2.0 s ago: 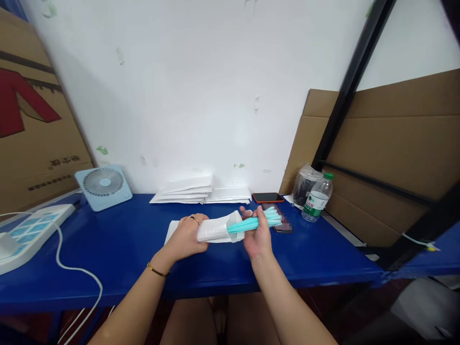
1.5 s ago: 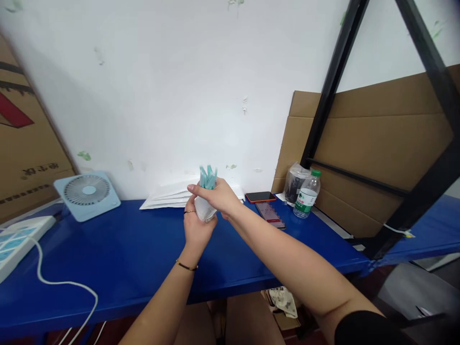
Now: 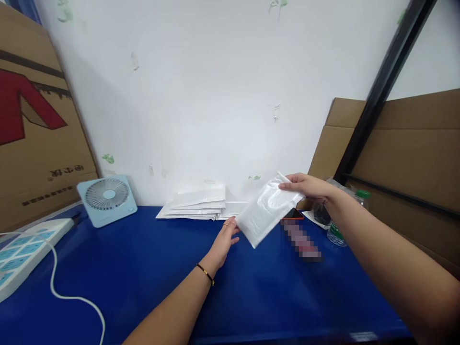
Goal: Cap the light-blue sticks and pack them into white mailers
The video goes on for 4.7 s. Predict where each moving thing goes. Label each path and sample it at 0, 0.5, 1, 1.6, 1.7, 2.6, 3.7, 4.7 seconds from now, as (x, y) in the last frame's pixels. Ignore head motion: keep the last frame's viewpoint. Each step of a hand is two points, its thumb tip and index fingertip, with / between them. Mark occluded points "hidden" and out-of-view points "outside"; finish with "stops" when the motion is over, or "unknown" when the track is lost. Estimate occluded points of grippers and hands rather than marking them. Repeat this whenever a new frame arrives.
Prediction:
white bubble mailer: (268, 209) (243, 205) (247, 205) stops
white bubble mailer: (199, 196) (199, 196) (196, 194) (197, 218) (201, 214) (222, 223) (195, 203) (185, 244)
bunch of light-blue sticks: hidden hidden hidden hidden hidden (250, 237) (229, 245) (242, 249)
left hand: (236, 221)/(237, 216) (212, 216)/(216, 217) (195, 212)/(199, 214) (187, 205)/(193, 201) (198, 203)/(197, 194) (220, 211)/(208, 201) (202, 199)/(197, 186) (155, 231)/(144, 226)
right hand: (281, 189)/(280, 191) (256, 202)/(259, 202) (217, 187)/(219, 189) (234, 235)/(229, 230) (242, 227)/(236, 225) (250, 223)/(248, 232) (230, 255)/(230, 235) (268, 230)/(261, 225)

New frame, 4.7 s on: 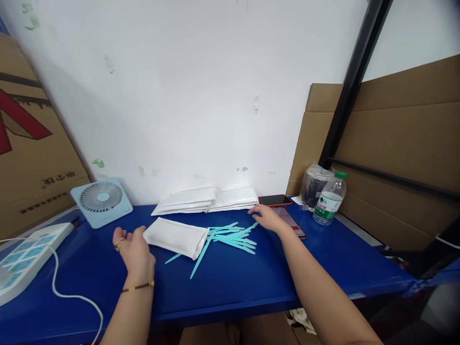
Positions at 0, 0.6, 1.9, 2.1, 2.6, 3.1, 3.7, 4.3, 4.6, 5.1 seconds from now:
white bubble mailer: (177, 237) (146, 235) stops
left hand: (146, 227)/(136, 223) (185, 251)/(185, 237) (235, 245)/(227, 224) (225, 226)/(222, 227) (219, 220)/(217, 224) (224, 231)/(220, 233) (221, 226)/(219, 226) (212, 230)/(210, 229) (194, 247)/(195, 245) (221, 225)/(221, 226)
right hand: (255, 217)/(248, 213) (236, 244)/(230, 219) (254, 237)/(247, 225) (247, 222)/(245, 220) (245, 223)/(245, 224) (249, 227)/(248, 226) (251, 225)/(252, 224) (247, 224)/(248, 224) (242, 224)/(242, 225) (237, 225)/(237, 224)

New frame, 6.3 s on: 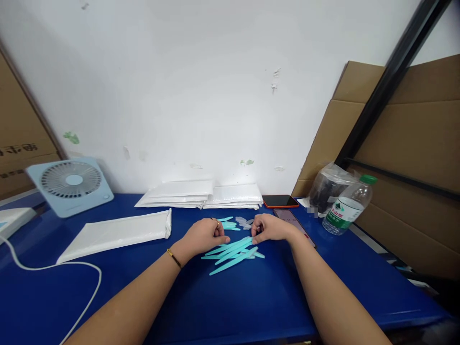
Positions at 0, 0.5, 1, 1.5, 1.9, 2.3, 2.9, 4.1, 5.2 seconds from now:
left hand: (228, 240)/(221, 239) (216, 228)/(211, 228) (220, 234)/(215, 236) (214, 229)/(211, 230) (224, 244)/(220, 243) (211, 233)/(209, 234) (221, 226)/(216, 228) (209, 223)/(210, 222) (215, 231)/(214, 230)
right hand: (254, 242)/(254, 236) (250, 224)/(252, 222) (245, 232)/(246, 230) (245, 228)/(246, 229) (253, 236)/(253, 234) (251, 230)/(254, 229) (251, 229)/(254, 229) (252, 219)/(250, 217) (248, 233)/(251, 231)

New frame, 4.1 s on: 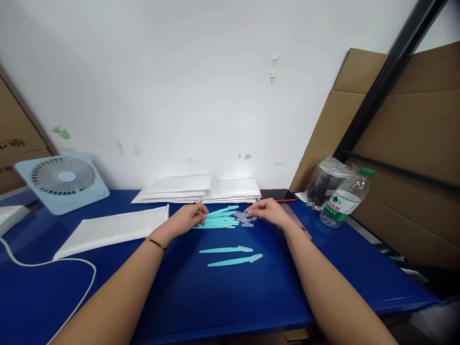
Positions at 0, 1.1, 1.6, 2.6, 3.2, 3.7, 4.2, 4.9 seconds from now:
left hand: (206, 217)/(207, 216) (213, 225)/(211, 224) (224, 259)/(222, 257) (218, 223)/(218, 216) (212, 221)/(215, 217) (212, 222)/(216, 218) (213, 222)/(215, 217) (209, 219)/(207, 221)
right hand: (250, 213)/(247, 211) (246, 226)/(248, 225) (256, 257)/(255, 251) (241, 217)/(242, 219) (242, 215)/(242, 217) (239, 215)/(238, 216) (239, 211)/(238, 212) (240, 219)/(239, 219)

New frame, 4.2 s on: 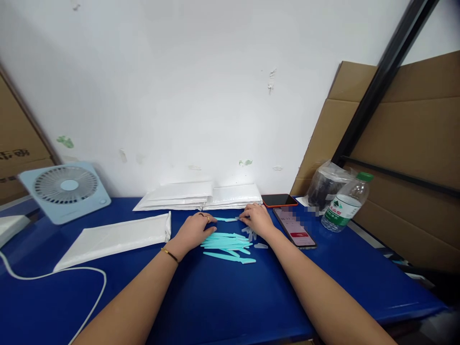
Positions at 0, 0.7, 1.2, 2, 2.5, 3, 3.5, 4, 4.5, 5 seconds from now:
left hand: (216, 229)/(218, 225) (211, 226)/(210, 228) (212, 225)/(211, 225) (214, 228)/(214, 231) (216, 230)/(216, 232) (216, 228)/(217, 229) (219, 238)/(217, 241) (216, 232)/(214, 235) (218, 230)/(216, 231) (220, 238)/(218, 238)
right hand: (242, 218)/(240, 219) (243, 225)/(241, 226) (240, 223)/(239, 224) (247, 228)/(248, 228) (247, 222)/(247, 226) (238, 228)/(238, 229) (256, 229)/(253, 228) (250, 228)/(249, 227) (240, 230)/(239, 229) (252, 237)/(251, 236)

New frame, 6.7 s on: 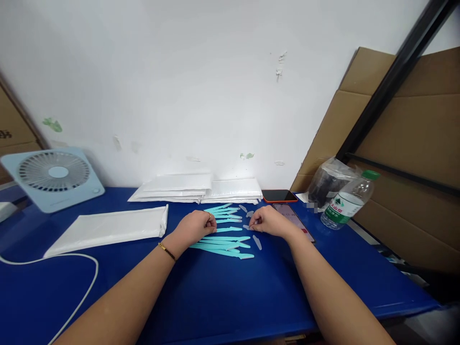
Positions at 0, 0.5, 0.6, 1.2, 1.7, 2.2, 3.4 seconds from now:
left hand: (216, 230)/(213, 232) (218, 223)/(217, 222) (221, 230)/(219, 227) (217, 234)/(216, 234) (219, 235)/(217, 232) (216, 234)/(213, 233) (216, 234)/(212, 233)
right hand: (252, 228)/(251, 230) (245, 222)/(246, 222) (251, 230)/(255, 228) (254, 237)/(250, 236) (267, 219)/(260, 218) (254, 232)/(254, 230) (257, 233)/(255, 234)

